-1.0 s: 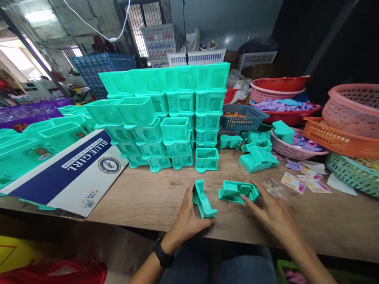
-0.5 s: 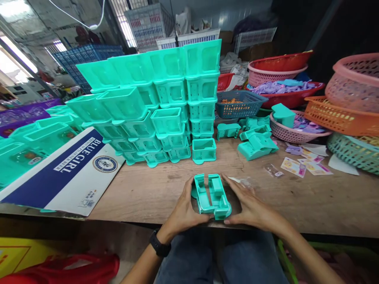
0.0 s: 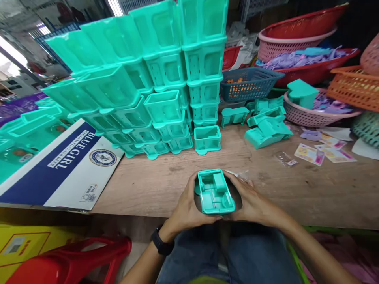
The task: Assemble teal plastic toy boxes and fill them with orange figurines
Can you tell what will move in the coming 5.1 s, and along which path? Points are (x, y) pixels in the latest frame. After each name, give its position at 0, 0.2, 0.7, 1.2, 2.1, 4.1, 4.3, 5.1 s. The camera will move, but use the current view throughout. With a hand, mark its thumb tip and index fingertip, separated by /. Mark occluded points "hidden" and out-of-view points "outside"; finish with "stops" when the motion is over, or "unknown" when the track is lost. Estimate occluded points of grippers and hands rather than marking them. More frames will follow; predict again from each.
teal plastic toy box half with tab: (207, 192) (207, 193) (207, 192) (201, 187) hidden hidden hidden (205, 184)
teal plastic toy box half with molded stairs: (224, 191) (224, 191) (224, 191) (224, 152) stops
left hand: (221, 220)/(202, 172) (221, 219)/(204, 172) (221, 217)/(204, 173) (212, 201)/(190, 170) unknown
right hand: (224, 217)/(216, 174) (224, 217)/(216, 173) (221, 218)/(215, 171) (240, 175)/(235, 162) unknown

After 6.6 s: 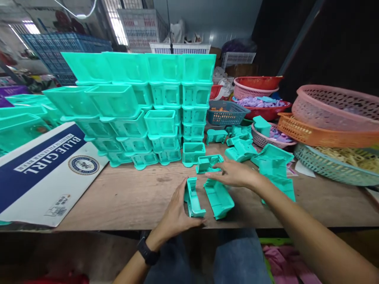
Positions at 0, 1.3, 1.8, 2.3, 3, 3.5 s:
plain teal plastic toy box half: (219, 198) (210, 199) stops
left hand: (202, 221)/(187, 178) (205, 225)/(189, 182) (205, 225)/(188, 182) (206, 225)/(191, 183) (204, 226)/(189, 183) (209, 229)/(188, 183)
right hand: (204, 175)/(213, 173) (210, 225)/(203, 180) (209, 223)/(203, 179) (207, 224)/(203, 178) (205, 231)/(204, 176) (207, 223)/(207, 176)

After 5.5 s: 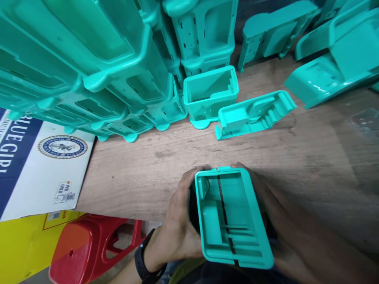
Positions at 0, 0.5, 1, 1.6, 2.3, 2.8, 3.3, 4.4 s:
teal plastic toy box half with tab: (211, 217) (211, 217) (217, 223) (210, 213) (210, 210) (209, 210) (210, 208) (207, 202)
plain teal plastic toy box half: hidden (243, 214) (237, 200) (239, 206) (239, 208) (237, 208) (238, 207) (234, 207)
left hand: (236, 247)/(202, 170) (241, 248)/(203, 169) outside/(208, 176) (251, 272)/(202, 168) (256, 276)/(197, 163) (253, 279)/(199, 164) (249, 267)/(196, 167) outside/(199, 171)

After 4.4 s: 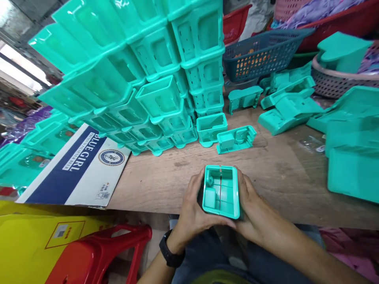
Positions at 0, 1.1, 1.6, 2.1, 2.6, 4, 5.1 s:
teal plastic toy box half with tab: (212, 190) (214, 183) (216, 180) (216, 180) (217, 179) (215, 187) (214, 196)
plain teal plastic toy box half: (230, 192) (224, 197) (225, 194) (225, 194) (224, 194) (226, 202) (224, 217)
left hand: (239, 234)/(207, 169) (218, 214)/(206, 178) (223, 210)/(207, 178) (225, 208)/(207, 178) (227, 213)/(209, 178) (231, 219)/(204, 184) (231, 228)/(205, 194)
right hand: (223, 215)/(230, 167) (233, 160)/(212, 163) (233, 161)/(218, 168) (238, 160)/(218, 169) (240, 162)/(220, 167) (238, 179)/(233, 174) (232, 190)/(238, 183)

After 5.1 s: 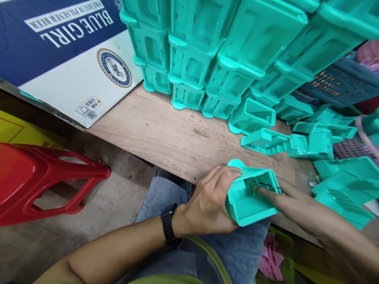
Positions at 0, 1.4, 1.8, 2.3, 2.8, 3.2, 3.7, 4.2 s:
teal plastic toy box half with tab: (250, 183) (255, 179) (253, 172) (244, 170) (241, 170) (243, 168) (241, 169) (238, 169)
plain teal plastic toy box half: (256, 205) (263, 199) (255, 194) (252, 189) (252, 191) (255, 186) stops
left hand: (248, 214)/(249, 178) (248, 215)/(241, 165) (245, 210)/(236, 165) (231, 204)/(236, 170) (236, 190)/(228, 188) (240, 189)/(233, 188) (239, 189)/(233, 186) (235, 210)/(241, 181)
right hand: (249, 182)/(252, 179) (314, 177)/(266, 168) (303, 189)/(263, 163) (243, 193)/(245, 187) (235, 205)/(231, 199) (235, 201)/(229, 194) (240, 205)/(274, 188) (236, 208)/(262, 192)

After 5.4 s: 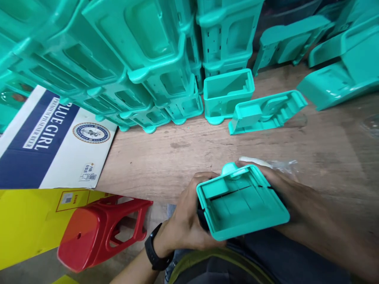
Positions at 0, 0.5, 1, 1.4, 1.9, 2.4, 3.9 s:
teal plastic toy box half with tab: (232, 184) (233, 184) (233, 186) (231, 186) (234, 182) (245, 188) (241, 191)
plain teal plastic toy box half: (248, 212) (247, 212) (248, 215) (245, 212) (246, 209) (268, 235) (263, 225)
left hand: (238, 246)/(221, 182) (234, 227)/(221, 185) (229, 230)/(215, 176) (226, 222)/(216, 177) (229, 222)/(215, 175) outside/(214, 163) (261, 241)/(215, 176)

